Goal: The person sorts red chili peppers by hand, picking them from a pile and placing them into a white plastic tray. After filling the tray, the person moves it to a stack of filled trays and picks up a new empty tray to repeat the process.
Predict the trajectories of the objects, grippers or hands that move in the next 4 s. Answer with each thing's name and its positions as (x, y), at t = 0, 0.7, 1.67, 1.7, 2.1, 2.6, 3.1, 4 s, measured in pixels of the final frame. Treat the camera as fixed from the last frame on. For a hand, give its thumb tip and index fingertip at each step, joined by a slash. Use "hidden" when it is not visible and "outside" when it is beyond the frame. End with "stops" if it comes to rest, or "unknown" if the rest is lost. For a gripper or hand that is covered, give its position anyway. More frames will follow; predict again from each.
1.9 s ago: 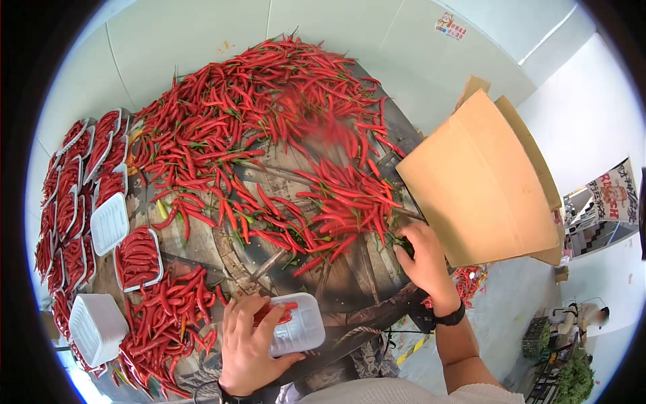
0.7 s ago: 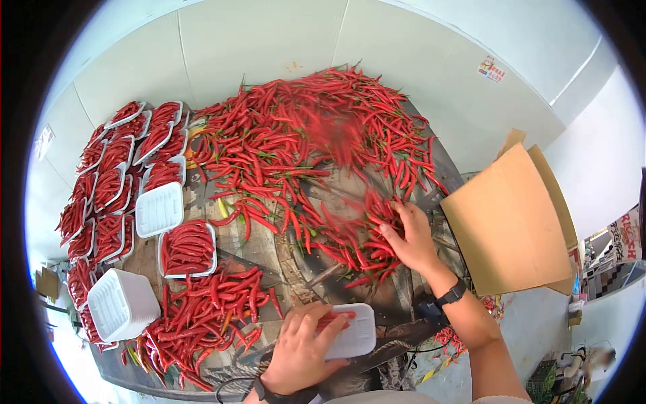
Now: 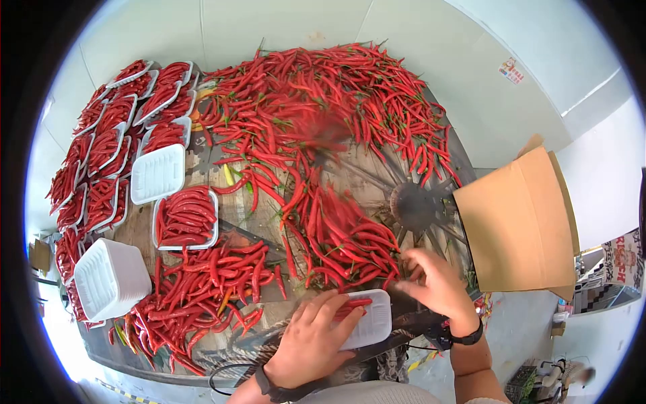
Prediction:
red chili pepper: hidden hidden (364, 295) (361, 297) (345, 304) (311, 296) (152, 307) hidden
left hand: (352, 355)/(363, 313) (353, 353)/(363, 307) (356, 336)/(328, 301) (356, 335)/(328, 302) (332, 317)/(326, 308) (306, 307)/(297, 302) (192, 312)/(179, 306) (310, 289)/(302, 282)
right hand: (400, 280)/(404, 251) (362, 239)/(361, 231) (383, 295)/(390, 278) (378, 298)/(387, 281) (365, 304)/(370, 296) (437, 269)/(441, 260) (448, 284)/(455, 274) (349, 285)/(354, 275)

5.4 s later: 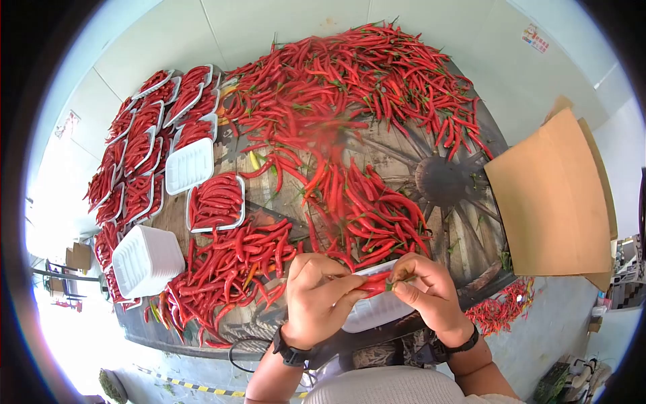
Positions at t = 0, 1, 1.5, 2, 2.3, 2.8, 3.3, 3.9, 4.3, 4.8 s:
red chili pepper: (367, 286) (378, 306) (377, 306) (377, 311) (374, 304) (364, 301) (360, 297) hidden hidden hidden
red chili pepper: hidden hidden hidden hidden hidden hidden (423, 255) (371, 288) (367, 296) (368, 298)
left hand: (365, 297)/(360, 280) (370, 313)/(372, 298) (369, 316)/(369, 302) (373, 316)/(374, 304) (370, 312)/(369, 300) (357, 308)/(357, 297) (358, 306)/(356, 271) (375, 312)/(362, 278) (370, 307)/(361, 292) (368, 303)/(362, 292)
right hand: (391, 289)/(391, 281) (398, 307)/(401, 302) (411, 304)/(398, 312) (485, 317)/(491, 305) (460, 309)/(466, 286) (422, 257)/(415, 248) (436, 255)/(438, 243) (385, 297)/(389, 282) (379, 305)/(384, 291) (387, 313)/(399, 303)

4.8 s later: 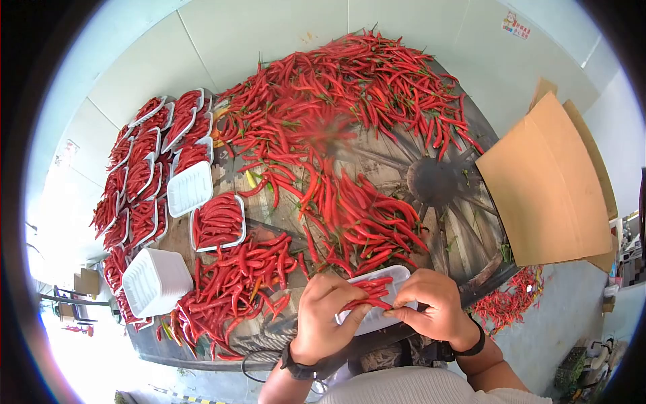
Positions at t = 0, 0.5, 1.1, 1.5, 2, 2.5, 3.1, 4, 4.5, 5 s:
red chili pepper: (367, 302) (368, 301) (361, 294) (363, 295) (365, 299) (372, 305) (357, 304) (352, 305) (352, 305) hidden
red chili pepper: hidden hidden hidden hidden hidden hidden hidden hidden (355, 271) (350, 293)
left hand: (368, 307)/(361, 296) (366, 306)/(359, 296) (360, 300)/(348, 290) (365, 301)/(354, 291) (366, 305)/(356, 294) (372, 311)/(366, 301) (332, 281)/(330, 276) (295, 280)/(288, 272) (311, 281)/(306, 275) (358, 300)/(346, 291)
right hand: (387, 315)/(397, 304) (387, 309)/(396, 300) (377, 302)/(385, 291) (374, 302)/(383, 292) (440, 273)/(439, 270) (387, 316)/(385, 298) (373, 294)/(375, 285) (336, 268)/(328, 257) (365, 258)/(368, 242) (365, 293)/(373, 284)

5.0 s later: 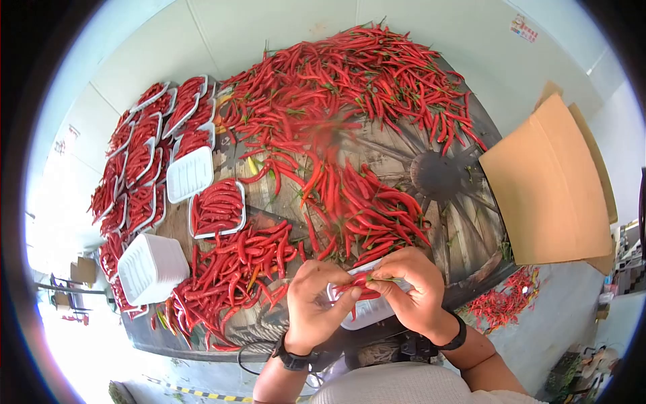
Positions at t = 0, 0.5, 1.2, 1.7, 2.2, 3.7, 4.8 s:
red chili pepper: (351, 284) (355, 289) (359, 290) (353, 299) (362, 298) stops
red chili pepper: hidden hidden hidden hidden hidden (357, 257) (353, 279)
left hand: (358, 291)/(346, 281) (360, 294)/(355, 286) (356, 293)/(352, 286) (360, 299)/(357, 289) (339, 278)/(336, 265) (328, 269)/(324, 257) (339, 293)/(336, 277)
right hand: (366, 283)/(375, 275) (378, 288)/(381, 279) (539, 326)/(510, 329) (375, 300)/(374, 287) (372, 277)/(370, 267) (367, 257)/(368, 245) (377, 277)/(369, 263)

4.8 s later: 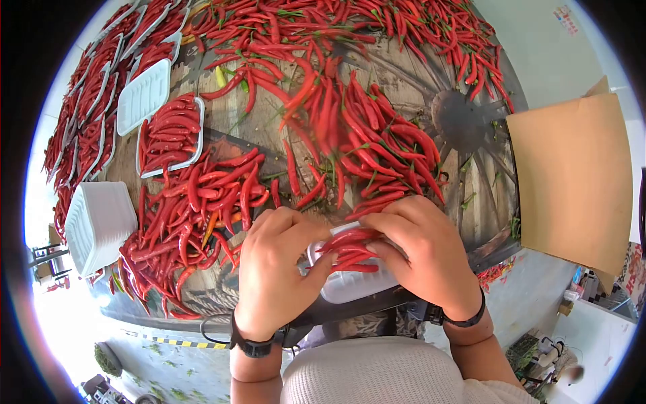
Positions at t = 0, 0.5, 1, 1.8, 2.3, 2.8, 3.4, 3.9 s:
left hand: (324, 257)/(323, 237) (328, 259)/(320, 236) (322, 250)/(315, 233) (321, 253)/(318, 239) (329, 258)/(328, 243) (327, 258)/(324, 235) (326, 253)/(323, 230) (320, 249)/(315, 223)
right hand: (379, 242)/(373, 223) (380, 244)/(374, 228) (372, 243)/(366, 223) (377, 246)/(372, 236) (376, 250)/(373, 236) (374, 251)/(374, 241) (369, 247)/(373, 237) (408, 216)/(412, 203)

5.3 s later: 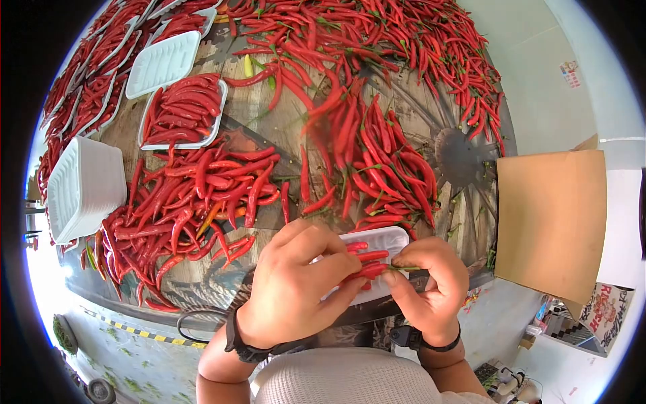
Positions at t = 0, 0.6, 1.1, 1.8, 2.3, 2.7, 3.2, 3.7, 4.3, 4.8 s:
red chili pepper: hidden hidden hidden hidden (431, 212) (394, 253) (353, 289) (355, 294) (362, 298) (361, 303)
left hand: (352, 283)/(355, 269) (354, 281)/(351, 268) (336, 272)/(337, 258) (335, 263)/(342, 254) (338, 262)/(345, 253) (355, 271)/(354, 251) (357, 298)/(358, 279) (355, 299)/(355, 285) (360, 308)/(361, 292) (357, 311)/(361, 295)
right hand: (380, 273)/(395, 260) (397, 272)/(393, 267) (552, 336)/(528, 342) (370, 276)/(377, 266) (429, 220)/(438, 207) (402, 273)/(401, 252) (371, 301)/(378, 272) (378, 278)/(388, 285) (408, 275)/(394, 300) (466, 354)/(461, 327)

